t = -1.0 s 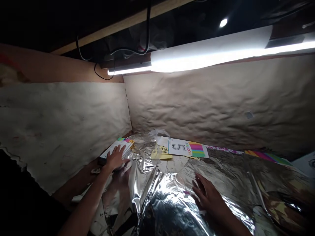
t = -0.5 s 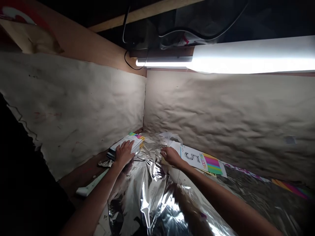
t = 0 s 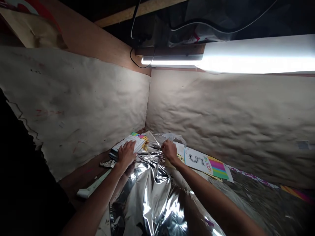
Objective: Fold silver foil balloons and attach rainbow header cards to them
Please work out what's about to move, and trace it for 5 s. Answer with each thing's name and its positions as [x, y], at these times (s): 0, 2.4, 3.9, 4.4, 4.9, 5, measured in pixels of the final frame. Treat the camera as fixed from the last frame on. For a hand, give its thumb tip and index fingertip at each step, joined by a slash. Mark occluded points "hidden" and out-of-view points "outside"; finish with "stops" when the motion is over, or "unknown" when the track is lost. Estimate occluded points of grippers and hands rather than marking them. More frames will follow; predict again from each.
silver foil number balloon: [157, 193] hidden outside outside outside outside
rainbow number 5 header card: [206, 165] [180, 155] stops
left hand: [134, 152]/[136, 141] [184, 164]/[190, 160] outside unknown

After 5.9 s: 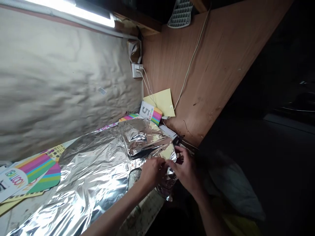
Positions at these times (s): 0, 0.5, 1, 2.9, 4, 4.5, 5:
silver foil number balloon: [108, 174] [99, 191] [68, 213] [53, 173] outside outside [100, 172]
left hand: [167, 161]/[165, 168] [132, 138]/[130, 146] outside outside/[70, 212] unknown
right hand: [175, 157]/[175, 150] [154, 171]/[157, 152] [120, 150]/[119, 139] outside/[42, 81] outside outside [103, 153]/[102, 145]

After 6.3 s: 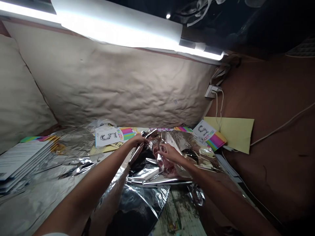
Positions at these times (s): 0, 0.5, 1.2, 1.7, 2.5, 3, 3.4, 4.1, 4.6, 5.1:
silver foil number balloon: [155, 164] [128, 155] [147, 185] [149, 194] [146, 187] [146, 181] [148, 198] [145, 193] [143, 177] [145, 178]
left hand: [148, 135]/[146, 136] [129, 177]/[131, 174] [138, 193]/[140, 172] [124, 170]/[128, 155] [121, 220]/[134, 194] [124, 190]/[126, 171] [120, 214]/[129, 202] [115, 214]/[125, 205] [124, 173]/[118, 177] [140, 186]/[140, 167]
right hand: [158, 152]/[158, 145] [140, 165]/[135, 157] [167, 201]/[156, 198] [174, 204]/[164, 202] [167, 188]/[164, 185] [171, 189]/[163, 173] [177, 234]/[165, 209] [173, 214]/[161, 196] [166, 172]/[168, 179] [166, 174]/[167, 174]

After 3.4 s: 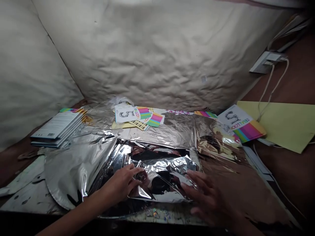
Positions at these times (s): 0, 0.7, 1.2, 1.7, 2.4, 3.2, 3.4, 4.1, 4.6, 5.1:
silver foil number balloon: [162, 174] [160, 169] [158, 155] [161, 156] [159, 157] [161, 184] [157, 188] [149, 192] [148, 190] [148, 169]
left hand: [138, 180]/[145, 172] [134, 180]/[142, 174] [142, 149]/[136, 151] [156, 162]/[156, 146] [155, 165]/[155, 147] [145, 165]/[154, 157] [148, 161]/[156, 155] [144, 196]/[155, 174] [131, 216]/[143, 202] [139, 181]/[135, 191]
right hand: [189, 208]/[179, 187] [187, 193]/[176, 175] [182, 155]/[184, 161] [181, 156]/[183, 157] [165, 164]/[165, 148] [178, 206]/[171, 186] [180, 224]/[170, 190] [173, 225]/[157, 195] [162, 204]/[155, 201] [156, 173]/[158, 157]

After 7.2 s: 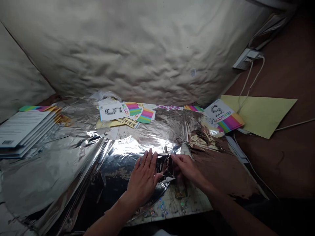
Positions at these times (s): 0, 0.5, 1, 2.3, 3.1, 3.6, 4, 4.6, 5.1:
silver foil number balloon: [161, 167] [160, 165] [156, 169] [167, 169] [164, 171] [169, 159] [168, 159] [166, 158] [170, 171]
rainbow number 5 header card: [119, 110] [119, 110] [119, 110] [119, 110] [119, 110] [119, 110] [120, 110] [132, 138] [141, 151]
left hand: [160, 173]/[158, 154] [161, 174]/[159, 155] [147, 163]/[143, 154] [158, 157]/[151, 146] [155, 156]/[156, 156] [160, 165]/[147, 142] [112, 119]/[117, 114] [117, 126]/[121, 126] [126, 142]/[135, 137]
right hand: [170, 154]/[170, 165] [170, 152]/[171, 158] [161, 166]/[161, 153] [174, 162]/[165, 158] [170, 163]/[165, 161] [174, 164]/[174, 150] [176, 158]/[179, 145] [174, 158]/[174, 146] [164, 143]/[161, 137]

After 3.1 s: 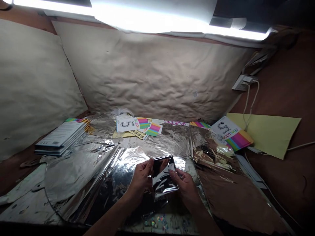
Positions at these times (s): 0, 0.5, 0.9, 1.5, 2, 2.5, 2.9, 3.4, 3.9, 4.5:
silver foil number balloon: [164, 176] [170, 168] [170, 170] [169, 168] [169, 176] [169, 176] [169, 176] [169, 176] [166, 170] [192, 197]
rainbow number 5 header card: [132, 123] [132, 123] [133, 124] [140, 145] [146, 157] [147, 154] [143, 162] [143, 163] [131, 156] [146, 169]
left hand: [158, 163]/[159, 165] [163, 173]/[153, 152] [126, 130]/[130, 126] [130, 135]/[133, 136] [136, 148]/[143, 145] [153, 176]/[158, 141] [148, 181]/[155, 148] [145, 182]/[156, 152] [132, 173]/[140, 146] [138, 189]/[152, 158]
right hand: [171, 171]/[167, 171] [176, 174]/[177, 162] [179, 171]/[182, 159] [177, 171]/[177, 158] [166, 152]/[164, 147] [161, 150]/[157, 151] [157, 156]/[153, 151] [160, 161]/[152, 162] [166, 186]/[167, 163] [199, 214]/[189, 195]

